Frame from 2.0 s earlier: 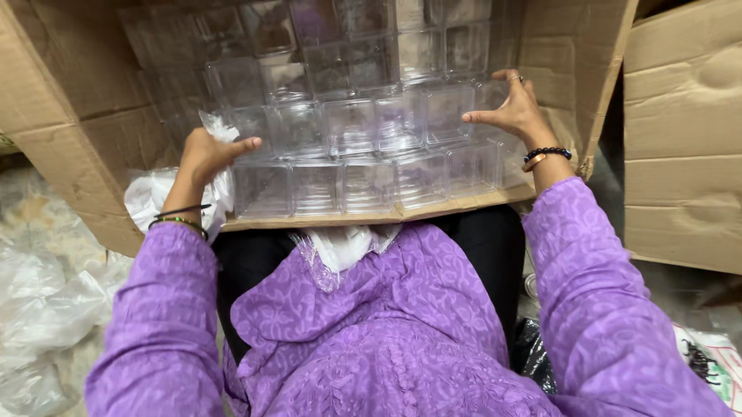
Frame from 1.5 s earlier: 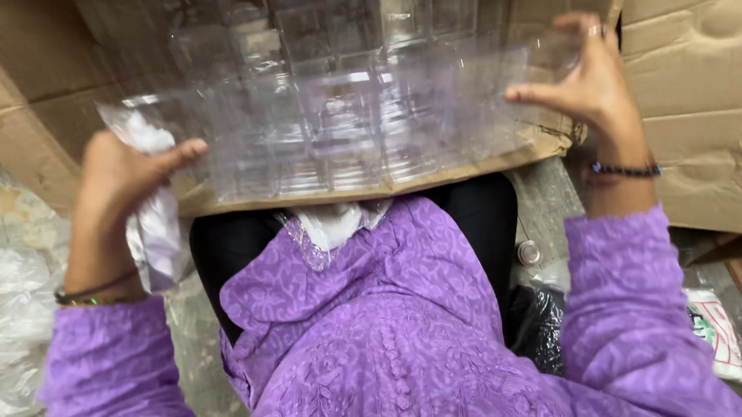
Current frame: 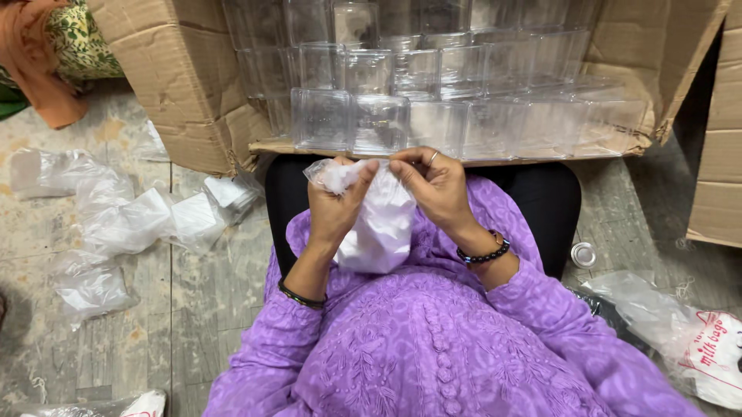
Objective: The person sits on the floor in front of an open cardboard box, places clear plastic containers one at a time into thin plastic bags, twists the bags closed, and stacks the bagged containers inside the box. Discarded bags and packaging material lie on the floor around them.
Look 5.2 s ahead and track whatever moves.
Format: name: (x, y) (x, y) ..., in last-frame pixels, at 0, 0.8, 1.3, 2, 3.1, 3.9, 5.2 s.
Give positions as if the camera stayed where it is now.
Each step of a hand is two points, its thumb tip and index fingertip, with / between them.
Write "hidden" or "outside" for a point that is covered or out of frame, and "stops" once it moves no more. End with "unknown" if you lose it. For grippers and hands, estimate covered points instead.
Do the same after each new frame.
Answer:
bunch of thin plastic bags: (371, 220) (360, 230) (293, 260) (286, 244) (217, 273) (326, 220) (351, 256)
clear container in thin bag: hidden hidden (350, 208) (311, 192) (157, 268) (147, 187) (147, 187)
left hand: (374, 167)/(366, 178) (375, 181)/(365, 197) (298, 191)/(309, 198) (286, 183)/(292, 189) (139, 241)/(156, 239) (295, 154)/(310, 151) (357, 193)/(363, 207)
right hand: (397, 167)/(395, 163) (385, 190)/(384, 186) (385, 178)/(382, 175) (343, 174)/(346, 181) (379, 217)/(380, 209) (362, 174)/(360, 171) (393, 189)/(392, 194)

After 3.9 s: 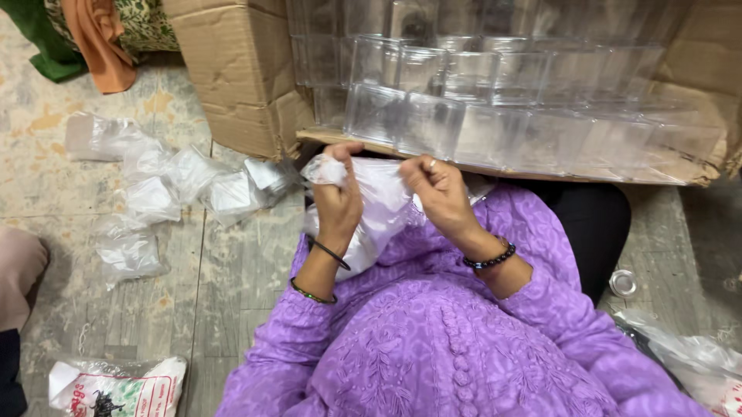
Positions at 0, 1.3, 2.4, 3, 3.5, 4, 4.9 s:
bunch of thin plastic bags: (362, 214) (382, 253) (336, 265) (288, 288) (340, 209) (401, 228) (425, 184)
clear container in thin bag: hidden (420, 225) (385, 202) (264, 228) (271, 189) stops
left hand: (341, 145)/(355, 143) (395, 190)/(399, 205) (355, 199)/(366, 211) (250, 219)/(275, 245) (327, 146)/(338, 133) (417, 171)/(405, 182) (441, 118)/(446, 111)
right hand: (403, 172)/(400, 168) (432, 191)/(430, 196) (422, 176)/(418, 175) (404, 200)/(410, 200) (380, 185)/(377, 158) (447, 169)/(444, 171) (513, 118)/(517, 116)

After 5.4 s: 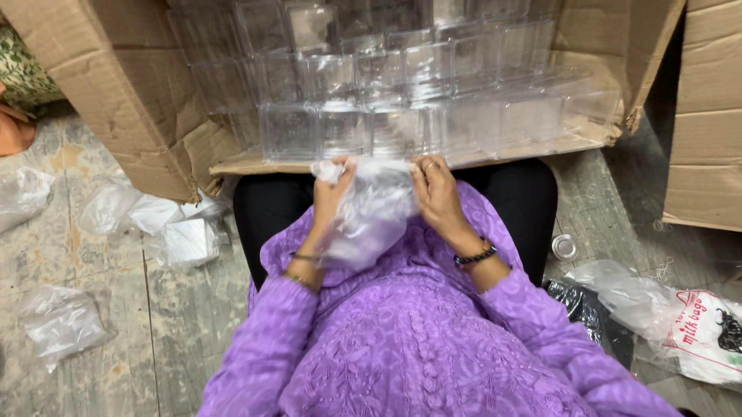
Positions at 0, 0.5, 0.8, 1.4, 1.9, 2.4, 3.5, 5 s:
bunch of thin plastic bags: (354, 226) (254, 312) (233, 326) (330, 219) (377, 220) (381, 218) (388, 200) (297, 227)
clear container in thin bag: (383, 197) (212, 226) (183, 264) (134, 216) (134, 216) (134, 216) (134, 216) hidden
clear container in thin bag: hidden hidden hidden hidden hidden (408, 200) (435, 199) (195, 244)
left hand: (354, 170)/(354, 169) (217, 276)/(236, 259) (169, 265)/(219, 272) (308, 158)/(324, 142) (382, 170)/(373, 173) (396, 166)/(387, 180) (409, 158)/(406, 161) (281, 177)/(290, 152)
right hand: (416, 164)/(417, 172) (361, 206)/(366, 204) (392, 198)/(400, 197) (350, 197)/(348, 166) (410, 161)/(408, 167) (424, 163)/(411, 171) (466, 167)/(465, 175) (394, 181)/(405, 130)

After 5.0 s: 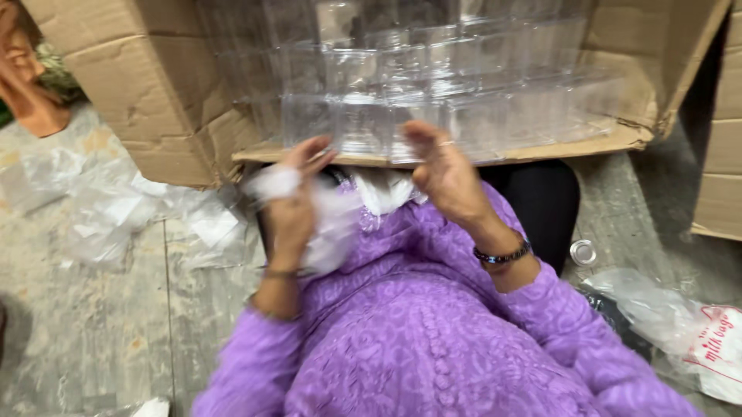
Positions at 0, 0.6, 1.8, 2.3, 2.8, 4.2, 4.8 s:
bunch of thin plastic bags: (313, 214) (384, 198) (374, 195) (332, 276) (227, 325) (345, 198) (366, 233)
clear container in thin bag: hidden hidden (414, 154) (386, 225) (203, 270) (219, 208) (219, 208)
left hand: (301, 164)/(310, 141) (391, 159)/(384, 147) (375, 147)/(381, 139) (361, 218)/(379, 214) (190, 264)/(218, 269) (387, 138)/(369, 150) (388, 179)/(386, 188)
right hand: (410, 174)/(424, 124) (407, 161)/(407, 154) (447, 135)/(447, 145) (402, 183)/(402, 176) (449, 152)/(500, 95) (386, 161)/(387, 148) (428, 160)/(423, 167)

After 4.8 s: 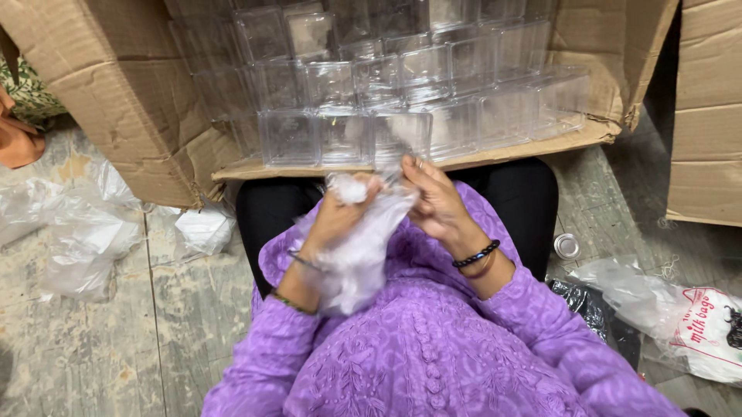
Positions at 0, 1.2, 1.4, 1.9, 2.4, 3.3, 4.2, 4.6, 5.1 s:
bunch of thin plastic bags: (354, 243) (325, 270) (304, 319) (257, 323) (201, 308) (263, 225) (325, 247) (335, 266) (339, 275)
clear container in thin bag: hidden (378, 215) (351, 252) (214, 279) (184, 260) stops
clear plastic container: hidden hidden hidden hidden outside (198, 5) (365, 172) (373, 200) (373, 202)
left hand: (372, 188)/(371, 197) (333, 216)/(358, 213) (305, 268)/(337, 260) (201, 272)/(224, 290) (208, 264)/(211, 262) (264, 168)/(268, 170) (336, 204)/(340, 139) (365, 224)/(339, 154) (383, 241)/(356, 161)
right hand: (411, 166)/(406, 174) (392, 166)/(385, 169) (325, 216)/(321, 214) (249, 58)/(250, 35) (209, 20)/outside (180, 15)/outside (390, 165)/(384, 126) (387, 248)/(393, 163) (388, 251)/(395, 172)

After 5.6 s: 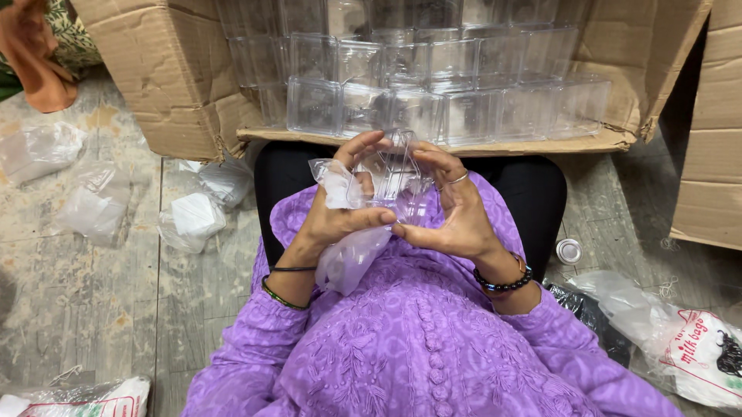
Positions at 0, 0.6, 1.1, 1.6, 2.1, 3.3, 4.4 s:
bunch of thin plastic bags: (345, 243) (347, 244) (331, 259) (342, 246) (338, 243) (320, 213) (293, 208)
clear plastic container: (392, 180) (389, 187) (386, 199) (379, 182) (367, 188) (346, 161) (259, 27)
left hand: (392, 221)/(375, 133) (396, 232)/(378, 146) (351, 169)/(385, 168) (381, 213)/(359, 140) (357, 193)/(347, 155) (347, 170)/(328, 126) (284, 169)/(268, 194)
right hand: (399, 231)/(417, 157) (401, 233)/(414, 160) (399, 235)/(391, 172) (393, 223)/(394, 170) (371, 224)/(371, 183) (362, 183)/(354, 134) (258, 45)/outside

